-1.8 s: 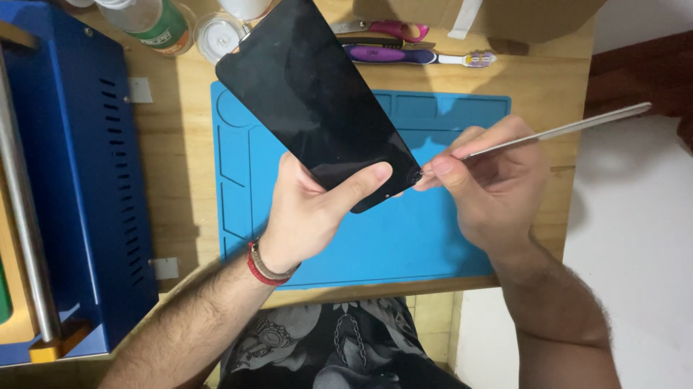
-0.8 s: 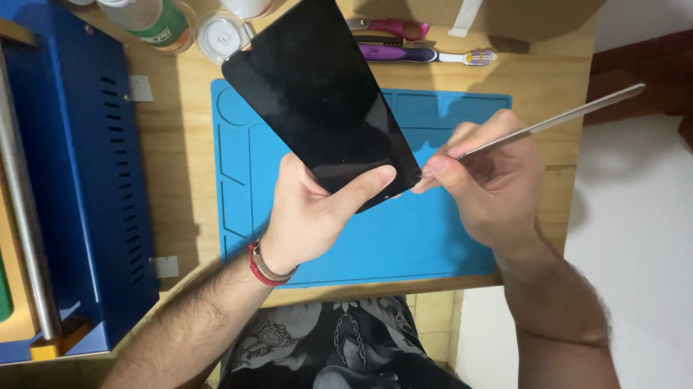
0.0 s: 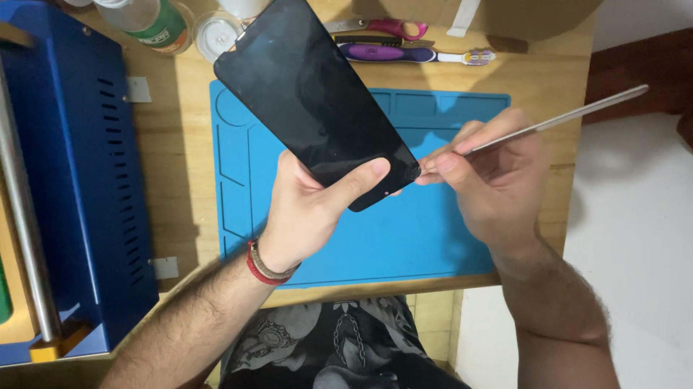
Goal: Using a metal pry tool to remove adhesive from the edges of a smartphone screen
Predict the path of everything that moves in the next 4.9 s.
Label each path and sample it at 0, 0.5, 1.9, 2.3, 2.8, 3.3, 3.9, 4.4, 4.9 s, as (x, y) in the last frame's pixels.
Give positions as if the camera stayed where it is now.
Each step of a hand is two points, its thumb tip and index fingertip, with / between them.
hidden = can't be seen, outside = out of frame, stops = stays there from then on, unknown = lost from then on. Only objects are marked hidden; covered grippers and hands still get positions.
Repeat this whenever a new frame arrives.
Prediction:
black smartphone screen: (315, 99) (313, 99) (317, 100) (318, 101) (315, 102) (313, 104) (314, 104) (311, 109) (309, 117)
long metal pry tool: (535, 129) (536, 132) (538, 136) (542, 140) (543, 137) (539, 136) (538, 146) (536, 145) (533, 150)
left hand: (384, 163)/(364, 189) (385, 164)/(371, 192) (387, 166)/(392, 176) (388, 166)/(374, 189) (387, 165)/(381, 184) (388, 164)/(391, 179) (388, 163)/(393, 182) (386, 160)/(396, 180) (387, 165)/(392, 175)

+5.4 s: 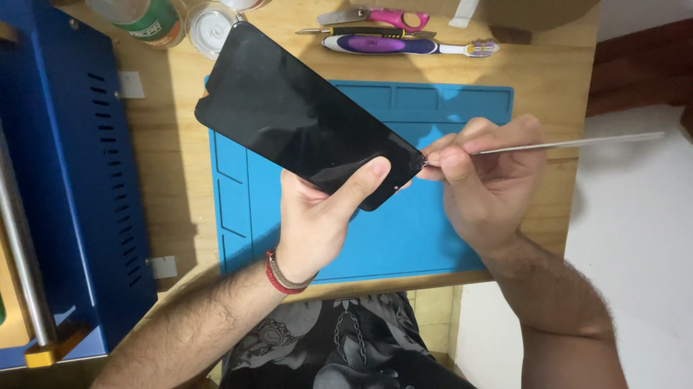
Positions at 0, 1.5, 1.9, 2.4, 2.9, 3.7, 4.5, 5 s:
black smartphone screen: (307, 117) (311, 112) (312, 112) (310, 112) (313, 113) (320, 114) (325, 114) (332, 116)
left hand: (388, 163)/(396, 172) (389, 158)/(397, 177) (390, 161)/(396, 177) (389, 162)/(394, 170) (392, 162)/(402, 177) (392, 162)/(400, 184) (388, 164)/(394, 165) (380, 159)/(394, 155)

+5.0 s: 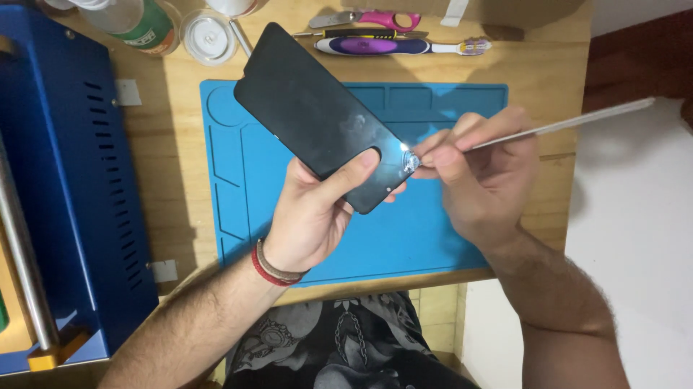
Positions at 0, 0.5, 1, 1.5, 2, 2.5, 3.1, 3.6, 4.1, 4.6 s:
black smartphone screen: (324, 118) (306, 110) (309, 109) (305, 108) (310, 109) (305, 109) (296, 110) (318, 115) (300, 112) (303, 110)
long metal pry tool: (536, 132) (498, 112) (488, 104) (500, 126) (540, 113) (548, 157) (509, 258) (476, 240) (526, 167) (452, 195)
left hand: (372, 159)/(386, 155) (383, 161)/(391, 170) (387, 163)/(385, 185) (382, 162)/(387, 177) (381, 161)/(391, 177) (377, 168)/(393, 176) (377, 175)/(381, 191) (377, 185)/(382, 176) (383, 181)/(386, 189) (381, 173)/(352, 203)
right hand: (438, 148)/(463, 145) (446, 143)/(470, 149) (437, 154)/(479, 146) (417, 160)/(486, 162) (478, 120)/(516, 148) (496, 167)/(483, 156) (451, 219)/(457, 209) (435, 196)/(429, 171) (469, 144)/(459, 166) (443, 149)/(430, 157)

